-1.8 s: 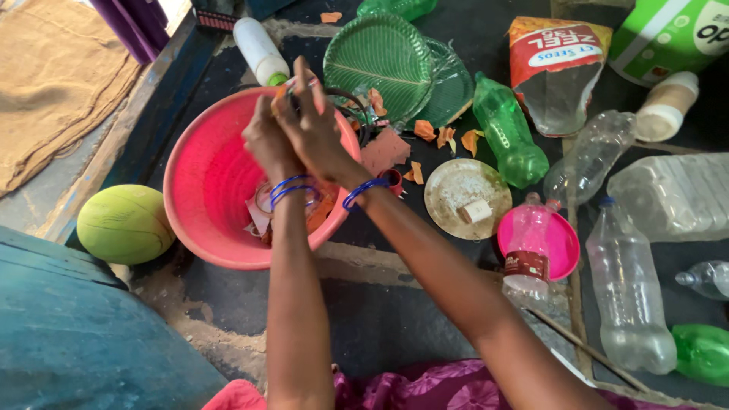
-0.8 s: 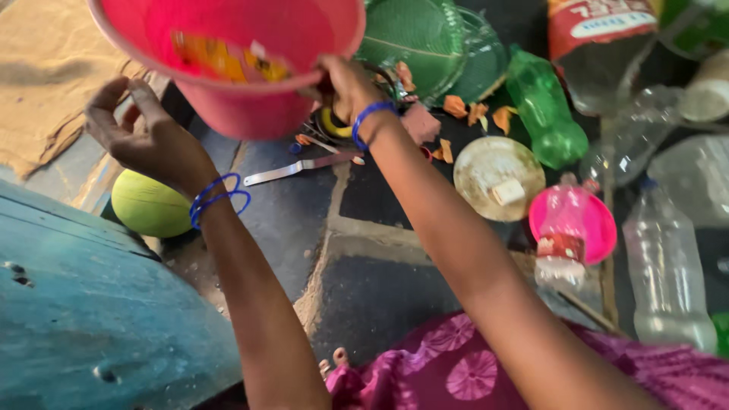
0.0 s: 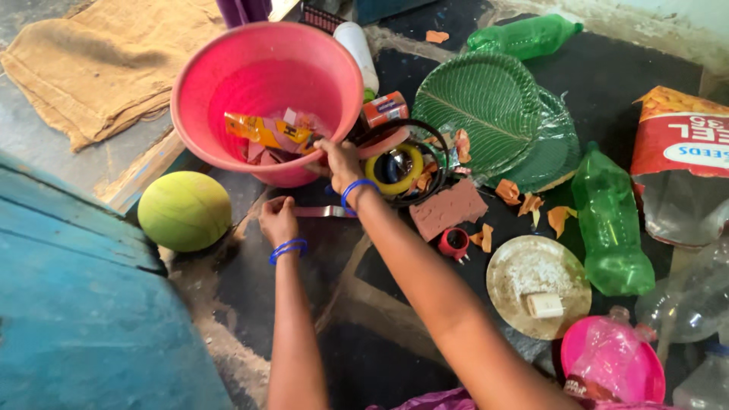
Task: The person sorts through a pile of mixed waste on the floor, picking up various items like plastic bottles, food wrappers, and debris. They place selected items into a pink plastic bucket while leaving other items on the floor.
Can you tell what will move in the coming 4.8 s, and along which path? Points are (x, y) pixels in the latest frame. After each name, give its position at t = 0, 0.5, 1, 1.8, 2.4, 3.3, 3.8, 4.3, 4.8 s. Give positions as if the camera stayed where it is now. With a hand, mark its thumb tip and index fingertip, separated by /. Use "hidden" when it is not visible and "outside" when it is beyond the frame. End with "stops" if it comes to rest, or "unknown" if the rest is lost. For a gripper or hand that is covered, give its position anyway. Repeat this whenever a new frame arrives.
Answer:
bunch of orange peel scraps: (527, 204) (527, 204) (527, 204) (495, 185) (518, 187) (524, 194) (498, 146) (459, 136) (470, 149)
pink rectangular slab: (448, 208) (448, 208) (477, 205) (458, 172) stops
left hand: (289, 199)/(284, 199) (394, 206)/(387, 202) (457, 224)/(453, 207) (472, 202)/(472, 194) (473, 148)/(490, 152) (483, 168)/(485, 174) (500, 135)/(504, 128) (453, 121)/(450, 153) (478, 133)/(478, 142)
right hand: (317, 141)/(316, 143) (395, 156)/(397, 153) (459, 233)/(469, 217) (497, 185)/(504, 185) (481, 136)/(498, 129) (509, 202)/(515, 206) (516, 148)/(513, 129) (484, 210)/(481, 202) (479, 154)/(479, 153)

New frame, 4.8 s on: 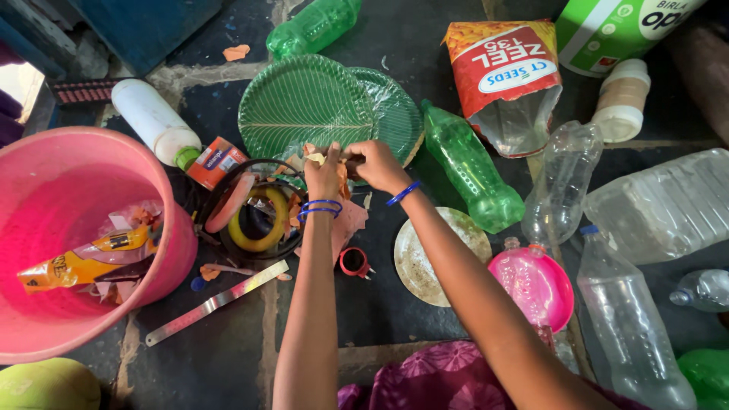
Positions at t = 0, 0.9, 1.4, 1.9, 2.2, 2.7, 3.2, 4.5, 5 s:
bunch of orange peel scraps: (334, 166) (314, 165) (323, 169) hidden hidden hidden hidden (309, 166) (249, 113)
pink rectangular slab: (345, 225) (345, 225) (345, 225) (344, 233) (345, 250) (334, 259) stops
left hand: (334, 144)/(340, 150) (305, 165)/(317, 175) (327, 158)/(327, 153) (342, 222)/(339, 212) (344, 222)/(343, 222) (282, 149)/(288, 150) (268, 170)/(271, 190) (238, 153)/(167, 127) (185, 224)/(212, 220)
right hand: (345, 167)/(344, 165) (370, 202)/(375, 202) (331, 168)/(335, 163) (354, 201)/(348, 198) (364, 189)/(366, 192) (287, 161)/(284, 128) (371, 226)/(374, 217) (258, 152)/(250, 176) (179, 139)/(187, 164)

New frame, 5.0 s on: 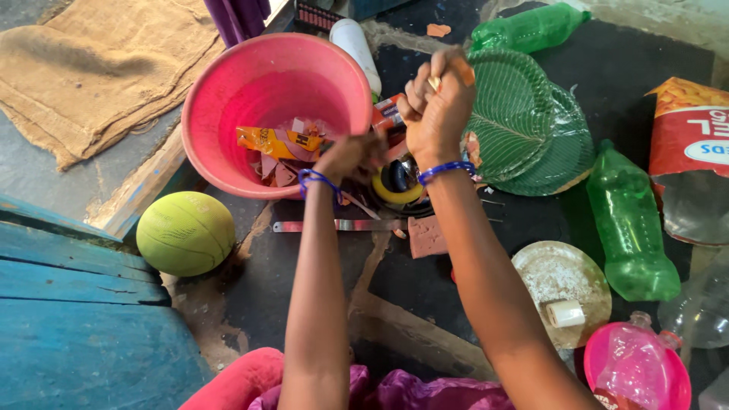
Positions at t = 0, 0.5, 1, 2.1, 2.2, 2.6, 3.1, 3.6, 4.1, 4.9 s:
bunch of orange peel scraps: (452, 74) (318, 129) (311, 154) stops
thin black hoop: (406, 165) (406, 165) (406, 165) (406, 165) (406, 165) (406, 165) (406, 165) (414, 160) (368, 187) (349, 202)
yellow plastic ring: (398, 179) (398, 179) (398, 179) (398, 179) (398, 179) (398, 179) (398, 179) (410, 167) (390, 180) (364, 201)
salmon-pink plastic ring: (387, 145) (387, 145) (387, 145) (387, 145) (387, 145) (387, 145) (387, 145) (395, 142) (379, 150) (365, 165)
left hand: (375, 135)/(390, 142) (352, 204)/(339, 191) (347, 199)/(344, 201) (412, 166)/(405, 173) (420, 172)/(414, 168) (430, 182)/(432, 177) (433, 180)/(431, 177) (425, 125)/(417, 126) (443, 155)/(445, 148) (416, 165)/(412, 163)
right hand: (441, 60)/(440, 78) (316, 82)/(342, 56) (447, 84)/(439, 83) (453, 153)/(452, 161) (469, 142)/(473, 146) (501, 140)/(499, 146) (495, 147)/(490, 149) (466, 176)/(468, 178) (386, 217)/(393, 216) (453, 164)/(454, 160)

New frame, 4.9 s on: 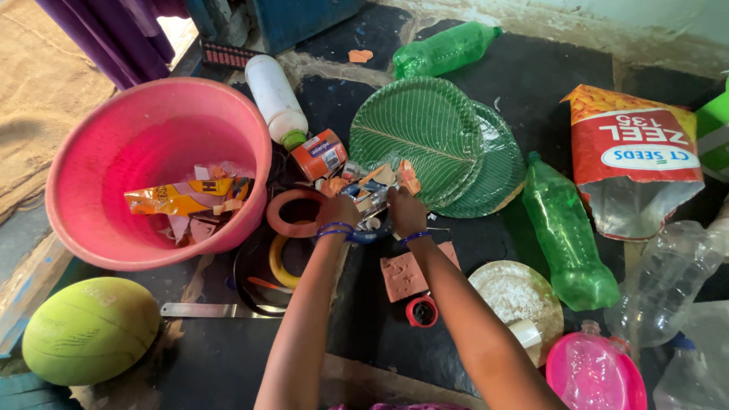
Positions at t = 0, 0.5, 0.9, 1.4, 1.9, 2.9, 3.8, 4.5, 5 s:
handful of orange and white scraps: (404, 177) (413, 180) (410, 177) hidden hidden hidden (424, 178) (409, 149) (388, 140)
left hand: (352, 209)/(348, 206) (358, 197)/(359, 198) (351, 179)/(343, 177) (325, 172)/(328, 175) (341, 174)/(331, 188) (354, 185)/(352, 177) (386, 166)/(376, 167) (428, 142)/(423, 137) (422, 138)/(416, 133)
right hand: (391, 200)/(392, 194) (413, 177)/(413, 183) (423, 158)/(419, 184) (365, 184)/(361, 182) (371, 188)/(373, 189) (422, 176)/(433, 177) (425, 183)/(427, 170) (407, 155)/(407, 155) (396, 126)/(370, 137)

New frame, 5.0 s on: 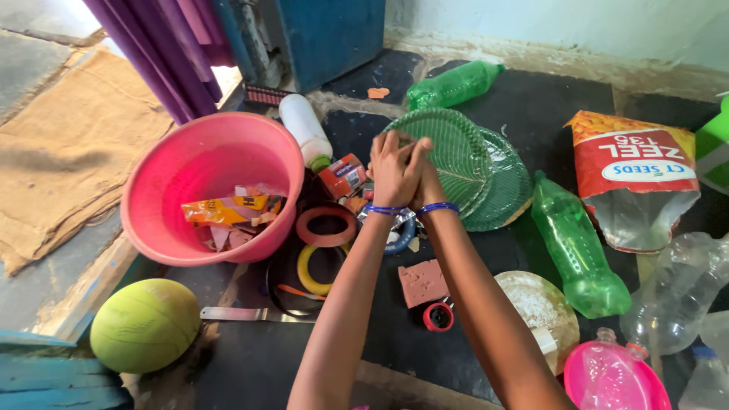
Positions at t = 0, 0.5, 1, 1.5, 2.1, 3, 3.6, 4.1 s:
crumpled silver foil wrapper: (383, 207) (383, 207) (383, 207) (383, 207) (383, 207) (403, 233) (396, 238) (396, 238)
handful of orange and white scraps: (399, 157) (377, 152) (354, 146) (250, 202) (261, 212) stops
left hand: (425, 146)/(420, 144) (364, 124)/(335, 85) (231, 154)/(227, 151) (155, 193)/(153, 199) (261, 146)/(262, 145) (402, 222)/(399, 214) (405, 209)/(401, 193) (378, 187)/(371, 180)
right hand: (404, 138)/(383, 147) (381, 131)/(359, 132) (353, 127)/(349, 158) (258, 145)/(264, 152) (420, 132)/(415, 132) (417, 213)/(423, 190) (418, 206)/(425, 195) (413, 190)/(402, 171)

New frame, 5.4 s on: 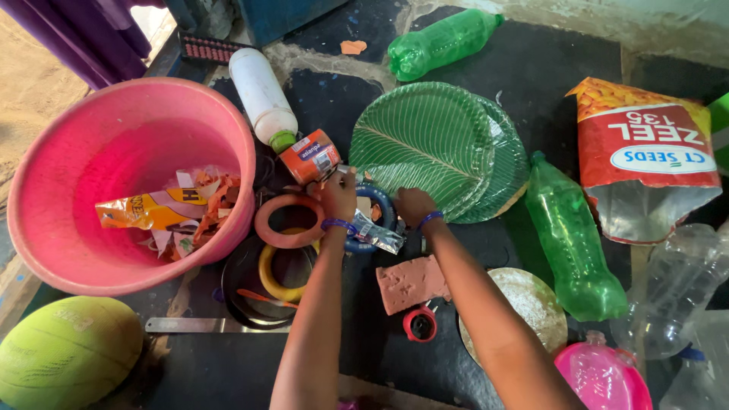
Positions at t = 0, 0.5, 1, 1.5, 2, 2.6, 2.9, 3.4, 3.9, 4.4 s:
crumpled silver foil wrapper: (377, 235) (377, 235) (377, 235) (377, 235) (347, 215) (355, 217) (355, 217) (348, 209) (368, 236) (345, 207)
left hand: (354, 168)/(350, 176) (373, 212)/(371, 205) (373, 217)/(368, 211) (346, 188)/(352, 205) (395, 234)/(390, 234) (383, 243)/(389, 235) (381, 250)/(387, 250) (375, 202)/(379, 209) (364, 207)/(373, 203) (364, 213)/(367, 209)
right hand: (397, 206)/(399, 205) (438, 187)/(441, 194) (402, 211)/(401, 204) (420, 198)/(423, 202) (416, 213)/(419, 226) (410, 240)/(415, 235) (436, 225)/(433, 224) (420, 224)/(426, 236) (392, 248)/(406, 244) (391, 253)/(400, 249)

